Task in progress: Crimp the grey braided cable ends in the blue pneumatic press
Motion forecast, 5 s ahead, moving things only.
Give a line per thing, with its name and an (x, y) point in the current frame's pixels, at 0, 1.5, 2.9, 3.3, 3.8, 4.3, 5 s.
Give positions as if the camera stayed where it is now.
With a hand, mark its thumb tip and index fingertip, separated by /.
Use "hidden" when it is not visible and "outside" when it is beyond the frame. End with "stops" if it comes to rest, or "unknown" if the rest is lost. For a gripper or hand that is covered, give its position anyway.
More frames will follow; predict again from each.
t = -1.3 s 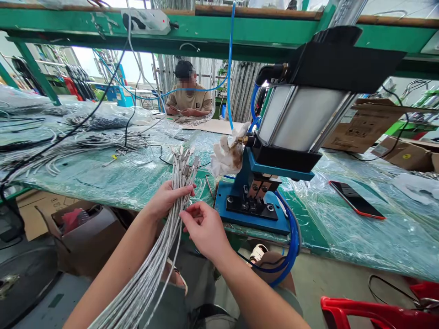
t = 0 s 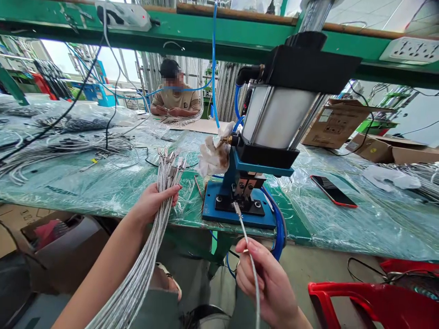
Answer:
grey braided cable: (254, 268) (244, 265) (234, 266) (236, 264) (245, 265) (238, 264) (237, 265)
right hand: (246, 244)/(237, 252) (242, 212)/(242, 225) (239, 209)/(237, 219) (239, 211)/(233, 220) (237, 214)/(237, 236) (235, 212)/(232, 233) (235, 206)/(232, 223)

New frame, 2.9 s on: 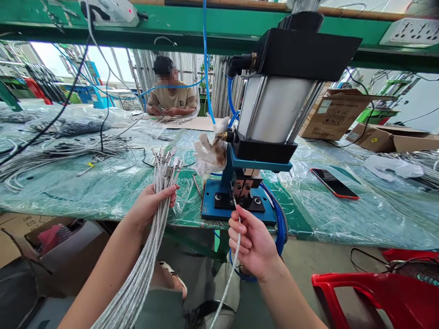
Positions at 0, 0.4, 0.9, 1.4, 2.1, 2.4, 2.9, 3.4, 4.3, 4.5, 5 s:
grey braided cable: (234, 265) (236, 263) (246, 264) (239, 264) (237, 264) (237, 264) (236, 262) (236, 262) (221, 279) (216, 279) (234, 287)
right hand: (237, 207)/(236, 218) (238, 209)/(232, 218) (236, 212)/(236, 234) (234, 210)/(231, 231) (233, 204)/(231, 222) (234, 204)/(231, 221) (233, 205)/(231, 221) (234, 205)/(231, 220) (220, 257)/(209, 285) (213, 258)/(203, 265) (234, 274)/(220, 298)

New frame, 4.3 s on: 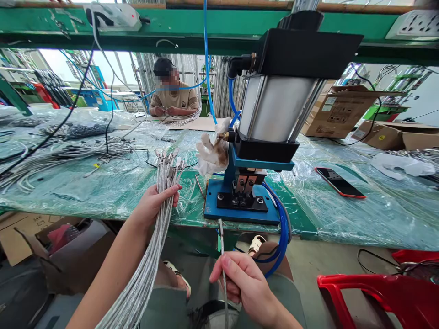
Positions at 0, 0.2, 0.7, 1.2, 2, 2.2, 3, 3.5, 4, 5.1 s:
bundle of grey braided cables: (156, 245) (157, 245) (155, 247) (154, 250) (154, 253) (154, 251) (163, 238) (155, 242) (160, 237) (161, 236)
grey braided cable: (224, 277) (219, 277) (237, 285) (242, 287) (228, 285) (212, 289) hidden hidden hidden hidden
grey braided cable: hidden hidden hidden hidden hidden hidden (176, 227) (214, 260) (237, 261) (233, 261)
left hand: (180, 186)/(181, 188) (180, 186)/(181, 188) (181, 186)/(182, 187) (180, 187)/(181, 188) (180, 187)/(182, 188) (180, 187)/(181, 188) (184, 201)/(185, 199) (181, 193)/(181, 196) stops
right hand: (223, 256)/(212, 282) (216, 256)/(206, 263) (237, 272)/(223, 295) (240, 276)/(233, 308) (222, 282)/(225, 316) (200, 279)/(203, 307) (179, 191)/(183, 194) (219, 221)/(209, 242) (241, 208)/(235, 227) (238, 203)/(234, 217)

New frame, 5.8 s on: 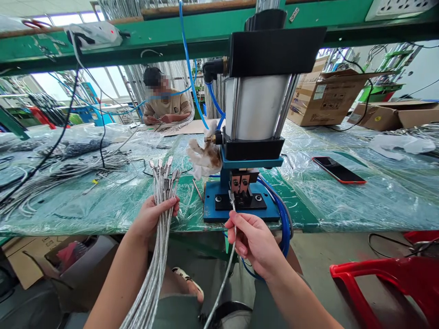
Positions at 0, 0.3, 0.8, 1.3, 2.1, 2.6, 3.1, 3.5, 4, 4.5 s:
bundle of grey braided cables: (161, 247) (161, 247) (160, 247) (160, 248) (160, 248) (160, 250) (160, 254) (160, 255) stops
grey braided cable: (230, 261) (221, 256) (198, 248) (208, 263) (209, 263) (229, 268) (230, 274) (222, 275) stops
right hand: (231, 211)/(227, 227) (236, 212)/(226, 225) (236, 205)/(228, 205) (236, 205)/(230, 211) (236, 204)/(229, 212) (231, 220)/(224, 238) (230, 279)/outside (213, 288)/(210, 327) (208, 268)/(215, 325) (207, 267)/(212, 318)

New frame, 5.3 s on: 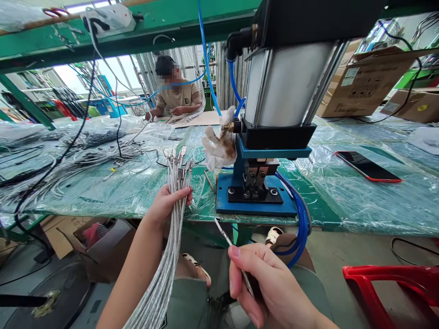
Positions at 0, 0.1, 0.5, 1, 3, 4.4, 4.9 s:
bundle of grey braided cables: (173, 243) (172, 243) (173, 241) (173, 244) (170, 252) (172, 240) (176, 238)
grey braided cable: (242, 268) (242, 268) (240, 265) (253, 277) hidden hidden hidden
grey braided cable: hidden hidden hidden hidden hidden (187, 225) (242, 268)
left hand: (190, 189)/(191, 190) (190, 190)/(191, 190) (191, 189)/(191, 191) (195, 191)/(191, 192) (192, 191)/(192, 191) (193, 197)/(192, 200) (191, 191)/(193, 194)
right hand: (229, 241)/(231, 298) (232, 239)/(231, 291) (236, 251)/(219, 275) (252, 255)/(236, 275) unknown

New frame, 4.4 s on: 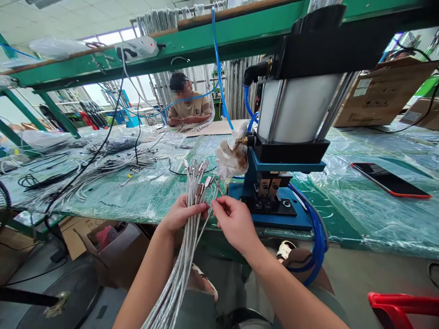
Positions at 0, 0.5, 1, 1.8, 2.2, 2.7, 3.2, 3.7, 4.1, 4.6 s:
bundle of grey braided cables: (187, 247) (190, 245) (193, 241) (191, 239) (193, 238) (192, 240) (192, 239) (192, 236) (192, 231) (192, 226)
grey braided cable: (202, 233) (258, 281) (258, 273) (251, 269) (251, 267) (257, 272) (246, 263) (245, 261) (251, 260) (255, 257)
left hand: (207, 206)/(206, 208) (205, 200)/(206, 203) (205, 199)/(205, 200) stops
right hand: (213, 204)/(212, 212) (261, 234)/(256, 263) (264, 210)/(262, 232) (264, 205)/(259, 222) (268, 206)/(258, 220) (264, 218)/(256, 235) (268, 214)/(257, 226) (264, 208)/(261, 213) (266, 206)/(265, 215) (267, 206)/(264, 216)

